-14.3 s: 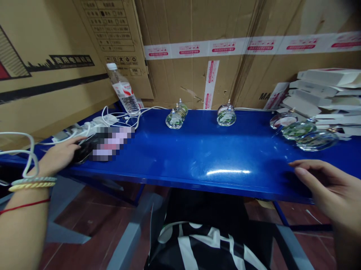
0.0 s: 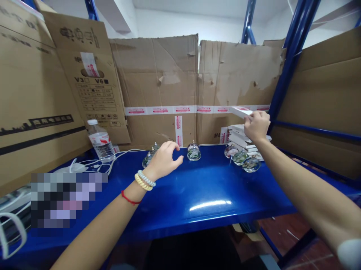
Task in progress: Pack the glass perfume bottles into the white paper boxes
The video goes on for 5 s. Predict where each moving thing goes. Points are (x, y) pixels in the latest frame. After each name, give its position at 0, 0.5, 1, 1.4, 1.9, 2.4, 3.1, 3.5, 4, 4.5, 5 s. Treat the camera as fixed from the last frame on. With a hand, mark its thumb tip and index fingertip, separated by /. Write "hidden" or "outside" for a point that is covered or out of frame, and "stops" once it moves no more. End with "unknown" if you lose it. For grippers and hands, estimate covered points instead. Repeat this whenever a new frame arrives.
white box with pink flower print: (241, 112) (182, 142) (190, 157) (195, 153) (194, 152) (193, 159) (193, 159) (194, 159) (194, 160) (180, 148) (189, 160)
left hand: (180, 155)/(178, 151) (180, 144)/(182, 146) (188, 158)/(188, 153) (189, 161)/(186, 153) (190, 157)/(184, 145) (192, 157)/(190, 154) (192, 158)/(193, 155) (194, 160)/(193, 156) (193, 160)/(193, 156) (179, 145)/(175, 143) (190, 157)/(190, 155)
right hand: (245, 117)/(248, 120) (190, 160)/(193, 163) (196, 154)/(195, 153) (198, 162)/(196, 153) (199, 158)/(196, 149) (196, 156)/(194, 152) (196, 156)/(194, 149) (197, 155)/(193, 149) (197, 155)/(193, 150) (199, 151)/(195, 152) (194, 161)/(203, 166)

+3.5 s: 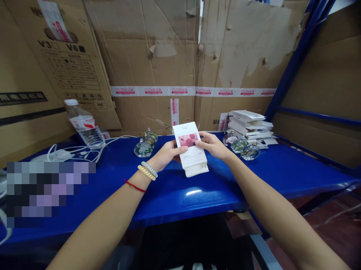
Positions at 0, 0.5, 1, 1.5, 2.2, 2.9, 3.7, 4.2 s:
white box with pink flower print: (190, 147) (190, 147) (175, 134) (185, 148) (187, 154) (189, 164) (184, 147) (183, 145)
left hand: (190, 148)/(190, 144) (190, 148)/(189, 143) (173, 130)/(169, 129) (186, 144)/(186, 143) (192, 155)/(192, 150) (196, 163)/(194, 159) (187, 144)/(184, 141) (186, 143)/(183, 140)
right hand: (194, 142)/(190, 136) (194, 142)/(189, 136) (196, 138)/(192, 139) (190, 149)/(200, 154) (198, 142)/(203, 151) (274, 118)/(272, 117) (264, 132)/(261, 124) (270, 124)/(269, 122)

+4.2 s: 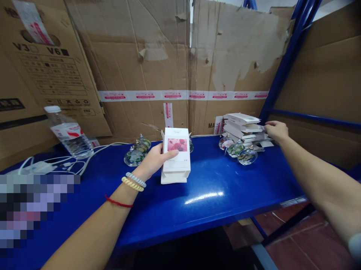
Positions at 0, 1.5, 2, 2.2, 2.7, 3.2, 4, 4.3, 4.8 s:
white box with pink flower print: (177, 153) (170, 150) (168, 146) (169, 151) (161, 142) (154, 140) (174, 148) (181, 142) (181, 141)
plain white paper insert: hidden (263, 116) (221, 87) (207, 112) (214, 122) (200, 172) stops
left hand: (179, 151)/(177, 147) (174, 146)/(172, 144) (169, 144)/(169, 141) (170, 147)/(170, 144) (163, 140)/(154, 134) (147, 137)/(143, 134) (167, 137)/(155, 131) (170, 149)/(167, 128) (177, 157)/(173, 134)
right hand: (265, 127)/(264, 124) (268, 116)/(272, 117) (237, 102)/(243, 101) (223, 120)/(219, 119) (234, 129)/(223, 125) (220, 154)/(209, 148) (186, 165)/(181, 144) (192, 154)/(188, 142) (191, 157)/(186, 142)

